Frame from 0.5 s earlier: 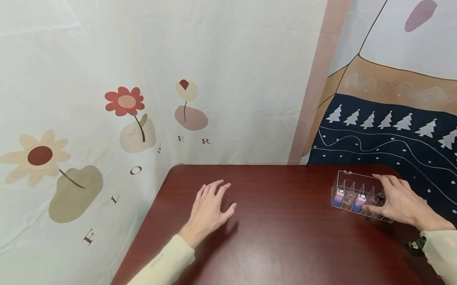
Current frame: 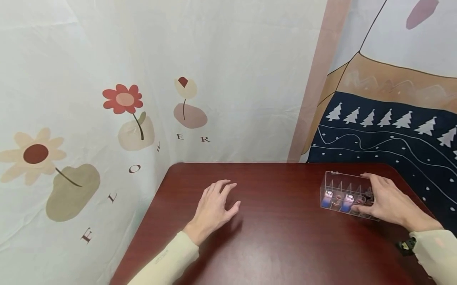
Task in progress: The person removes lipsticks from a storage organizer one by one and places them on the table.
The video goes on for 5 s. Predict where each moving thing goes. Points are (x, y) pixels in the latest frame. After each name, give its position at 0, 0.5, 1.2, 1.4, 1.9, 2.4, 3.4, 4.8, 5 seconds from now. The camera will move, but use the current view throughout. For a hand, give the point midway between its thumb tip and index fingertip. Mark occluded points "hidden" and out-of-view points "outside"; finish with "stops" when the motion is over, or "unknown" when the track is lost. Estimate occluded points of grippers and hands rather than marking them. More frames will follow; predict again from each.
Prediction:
clear plastic lipstick organizer: (351, 195) (341, 197) (327, 197) (323, 197) (311, 198) (300, 199) (280, 201) (271, 200) (271, 200)
black lipstick: hidden hidden hidden hidden hidden hidden (291, 199) (282, 198) (282, 198)
pink and blue lipstick: (327, 199) (317, 201) (305, 204) (301, 204) (290, 207) (280, 209) (258, 210) (249, 211) (249, 211)
left hand: (231, 194) (241, 193) (260, 194) (267, 195) (279, 197) (274, 200) (252, 203) (252, 195) (260, 194)
right hand: (353, 193) (340, 193) (329, 194) (324, 194) (312, 195) (302, 196) (284, 196) stops

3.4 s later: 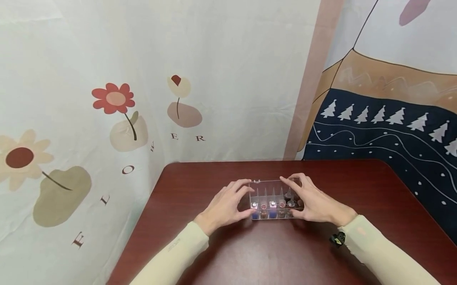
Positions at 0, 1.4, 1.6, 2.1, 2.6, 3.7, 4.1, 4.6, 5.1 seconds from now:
clear plastic lipstick organizer: (276, 199) (267, 199) stops
black lipstick: (288, 197) (279, 196) (279, 196) (279, 196) (279, 196) (279, 197) (278, 196) (272, 188) (255, 183)
pink and blue lipstick: (255, 210) (245, 210) stops
left hand: (248, 202) (249, 194) (256, 193) (271, 192) (277, 196) (276, 195) (276, 190) (267, 182) (248, 177)

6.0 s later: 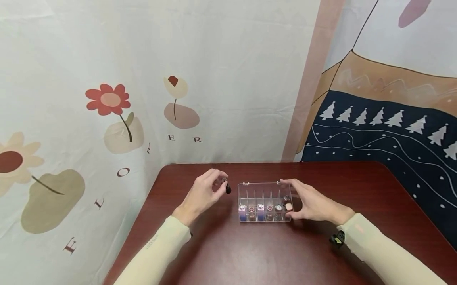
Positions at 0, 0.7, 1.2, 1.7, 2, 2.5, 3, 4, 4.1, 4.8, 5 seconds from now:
black lipstick: (227, 188) (228, 196) stops
left hand: (220, 182) (222, 193) (224, 193) (225, 190) (235, 186) (259, 188) (273, 190) (280, 197) stops

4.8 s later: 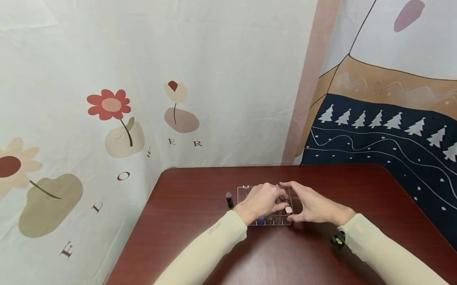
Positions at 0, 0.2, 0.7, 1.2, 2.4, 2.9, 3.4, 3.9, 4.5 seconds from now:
silver-topped lipstick: (286, 202) (286, 202) (284, 201) (282, 198) (254, 188) (234, 186) (219, 189) (217, 194) (218, 199)
left hand: (281, 203) (281, 203) (279, 200) (277, 196) (246, 182) (225, 179) (209, 183) (206, 188) (209, 194)

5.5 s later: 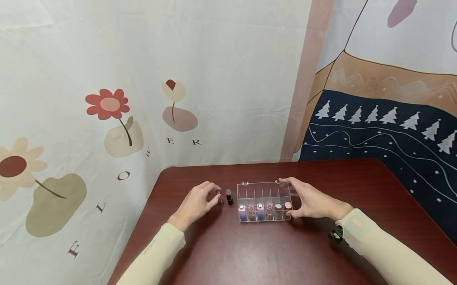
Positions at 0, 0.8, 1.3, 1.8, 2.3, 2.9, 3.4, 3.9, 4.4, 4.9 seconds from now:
left hand: (213, 195) (213, 191) (217, 188) (225, 194) (232, 201) (238, 209) stops

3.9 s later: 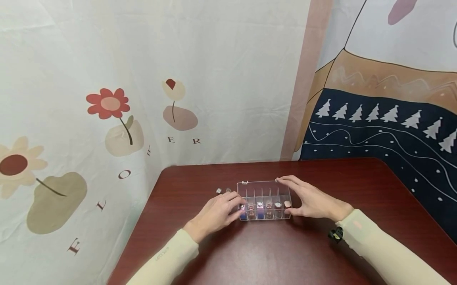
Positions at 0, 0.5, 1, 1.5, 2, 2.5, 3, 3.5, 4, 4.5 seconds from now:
pink and blue lipstick: (243, 211) (243, 211) (242, 211) (242, 210) (241, 206) (239, 201) (231, 196) (223, 196) (218, 197) (213, 198)
left hand: (239, 209) (239, 208) (238, 208) (237, 206) (235, 202) (232, 198) (225, 194) (217, 194) (212, 195) (206, 194)

